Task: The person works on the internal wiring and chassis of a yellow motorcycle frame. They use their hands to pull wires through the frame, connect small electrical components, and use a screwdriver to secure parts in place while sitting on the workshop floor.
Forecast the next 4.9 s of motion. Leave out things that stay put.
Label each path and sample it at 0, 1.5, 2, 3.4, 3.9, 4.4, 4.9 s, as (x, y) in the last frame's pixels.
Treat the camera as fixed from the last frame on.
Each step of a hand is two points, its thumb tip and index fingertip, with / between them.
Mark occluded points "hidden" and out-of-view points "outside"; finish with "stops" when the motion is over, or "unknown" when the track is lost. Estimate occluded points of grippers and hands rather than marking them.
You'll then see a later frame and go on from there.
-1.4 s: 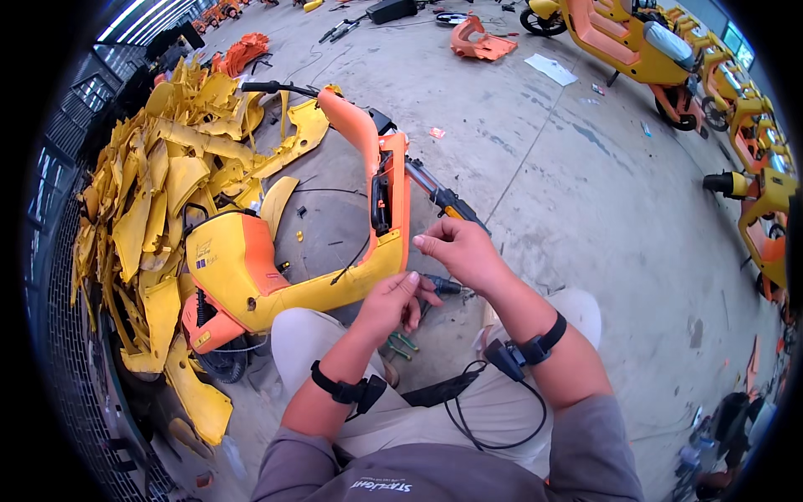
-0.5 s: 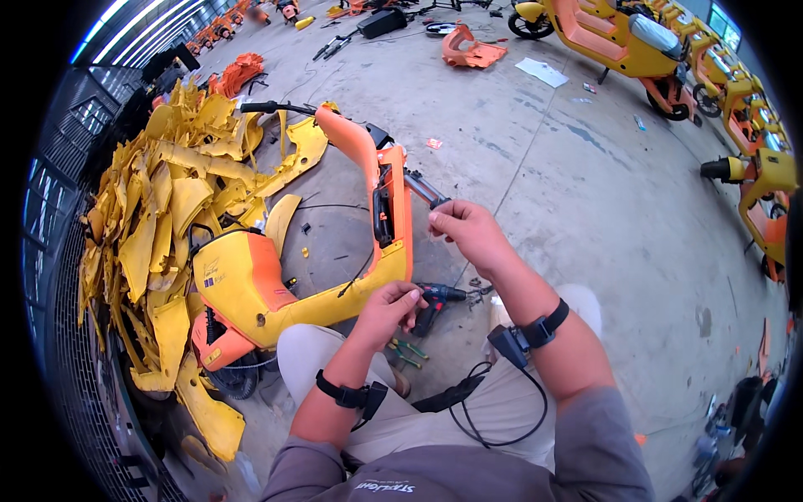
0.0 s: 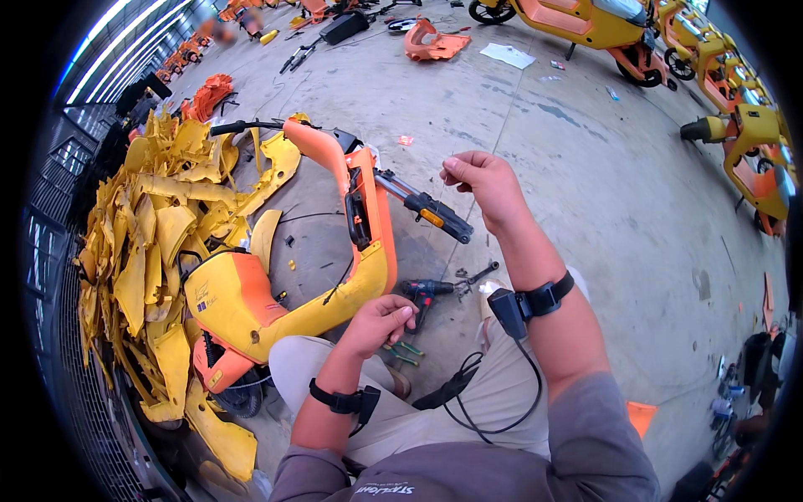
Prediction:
thin silvery wire: (429, 238) (369, 291) (342, 288) (335, 285) (339, 275) (350, 275) (347, 269)
left hand: (408, 309)/(413, 312) (326, 261)/(350, 254) (285, 268)/(299, 252) (278, 273)/(274, 262) (317, 266)/(317, 257) (327, 266)/(326, 256) (316, 267)/(319, 257)
right hand: (450, 161)/(445, 166) (379, 289)/(373, 299) (368, 300)/(367, 289) (407, 294)/(410, 291) (359, 284)/(359, 289) (369, 288)/(373, 287) (383, 275)/(388, 267)

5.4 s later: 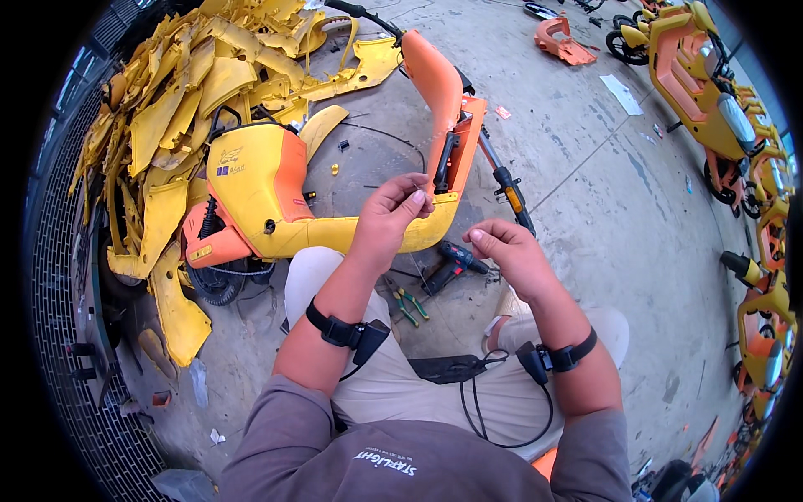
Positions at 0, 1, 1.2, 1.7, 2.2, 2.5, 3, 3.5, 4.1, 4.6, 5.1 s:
left hand: (420, 194)/(425, 180) (401, 185)/(399, 166) (402, 185)/(400, 164) (440, 208)/(438, 184) (423, 197)/(423, 176) (420, 195)/(420, 174) (428, 201)/(430, 180) (414, 192)/(413, 173) (436, 204)/(434, 184) (421, 195)/(419, 176) (405, 190)/(408, 168)
right hand: (474, 235)/(466, 238) (493, 233)/(500, 229) (491, 237)/(498, 232) (468, 234)/(461, 234) (484, 236)/(489, 232) (484, 240)/(490, 235) (476, 237)/(477, 233) (490, 242)/(500, 239) (475, 235)/(473, 235) (485, 245)/(495, 241) (494, 217)/(488, 221)

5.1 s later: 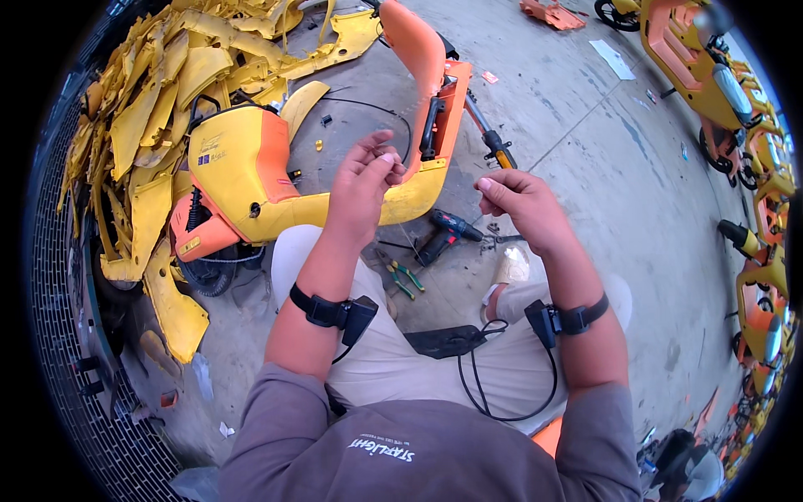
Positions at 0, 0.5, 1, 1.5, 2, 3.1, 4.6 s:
thin silvery wire: (437, 171) (417, 172) (391, 185) (388, 176) (387, 166) (368, 171) hidden
left hand: (388, 158)/(390, 134) (377, 148)/(378, 131) (327, 141)/(323, 128) (282, 146)/(279, 136) (229, 160)/(229, 151) (125, 237)/(125, 232) (71, 313)/(72, 308)
right hand: (485, 181)/(480, 185) (460, 193)/(446, 201) (458, 226)/(449, 225) (500, 207)/(505, 201) (539, 180)/(546, 179) (615, 161)/(618, 163) (640, 171)/(638, 168)

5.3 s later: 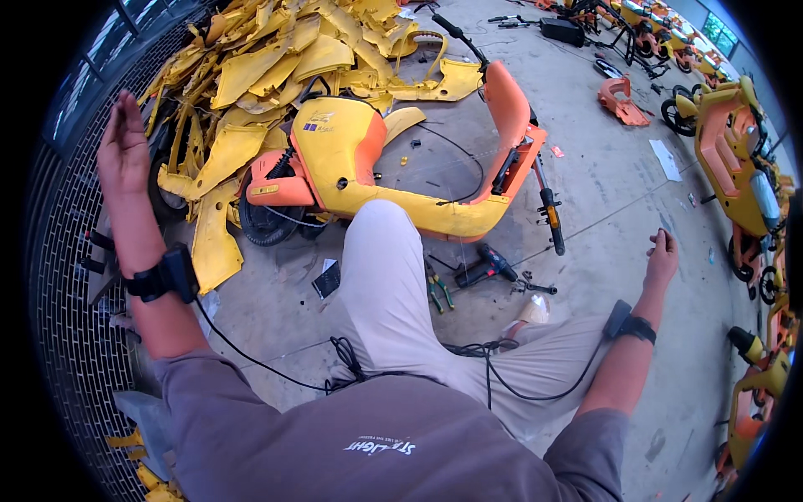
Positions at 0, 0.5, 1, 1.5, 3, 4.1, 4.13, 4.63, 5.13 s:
thin silvery wire: hidden hidden (355, 174) (349, 195) (395, 196) (384, 217) (382, 216) (376, 191) (376, 182)
left hand: (116, 115)/(121, 102) (234, 151)/(240, 145) (276, 241)/(279, 236) (295, 251)/(296, 246) (338, 242)/(338, 240) stops
right hand: (660, 231)/(657, 230) (684, 163)/(679, 156) (445, 106)/(446, 102) (408, 141)/(408, 142) (448, 156)/(444, 158) (444, 193)/(443, 194) (441, 192)/(440, 192) (424, 155)/(418, 152) (420, 134)/(419, 133)

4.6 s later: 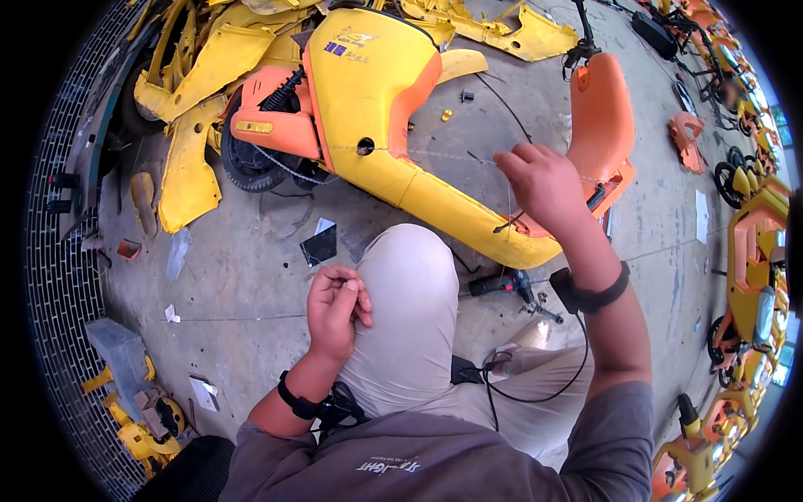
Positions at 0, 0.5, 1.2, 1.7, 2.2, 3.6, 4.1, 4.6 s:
thin silvery wire: (430, 216) (429, 191) (435, 200) (441, 207) (445, 209) (501, 163) (508, 194) (492, 194)
left hand: (352, 282)/(351, 276) (354, 281)/(355, 275) (345, 279)/(347, 272) (345, 278)/(348, 273) (347, 278)/(351, 271) (451, 115)/(441, 109) (423, 161)/(418, 155) (410, 153)/(407, 149)
right hand: (515, 176)/(508, 169) (509, 126)/(507, 122) (506, 155)/(503, 154) (512, 171)/(508, 170) (515, 175)/(515, 170) (667, 247)/(654, 236) (657, 263)/(650, 257) (649, 258)/(644, 254)

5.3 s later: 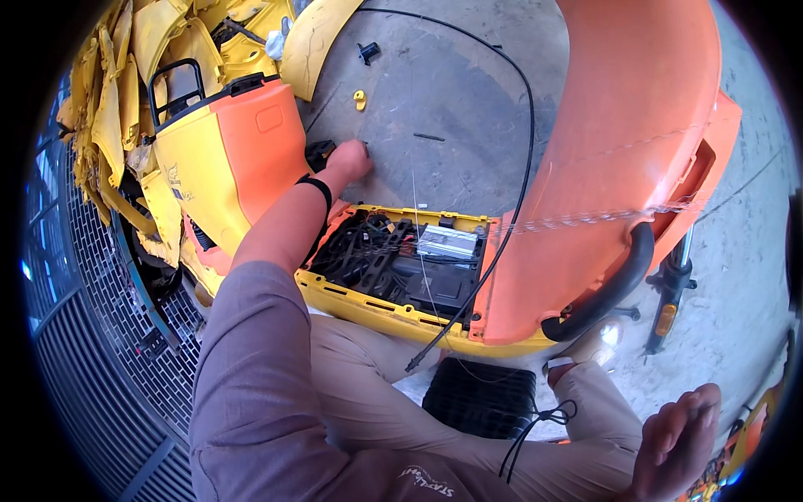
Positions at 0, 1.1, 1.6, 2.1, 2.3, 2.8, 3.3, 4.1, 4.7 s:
thin silvery wire: (419, 245) (419, 374) outside hidden hidden outside (574, 434) (411, 321) (423, 304)
left hand: (366, 162)/(363, 160) (203, 121)/(206, 95) unknown
right hand: (712, 411)/(695, 393) outside/(659, 493) (722, 469)/(713, 451) (730, 454)/(726, 436) (731, 454)/(726, 436) unknown

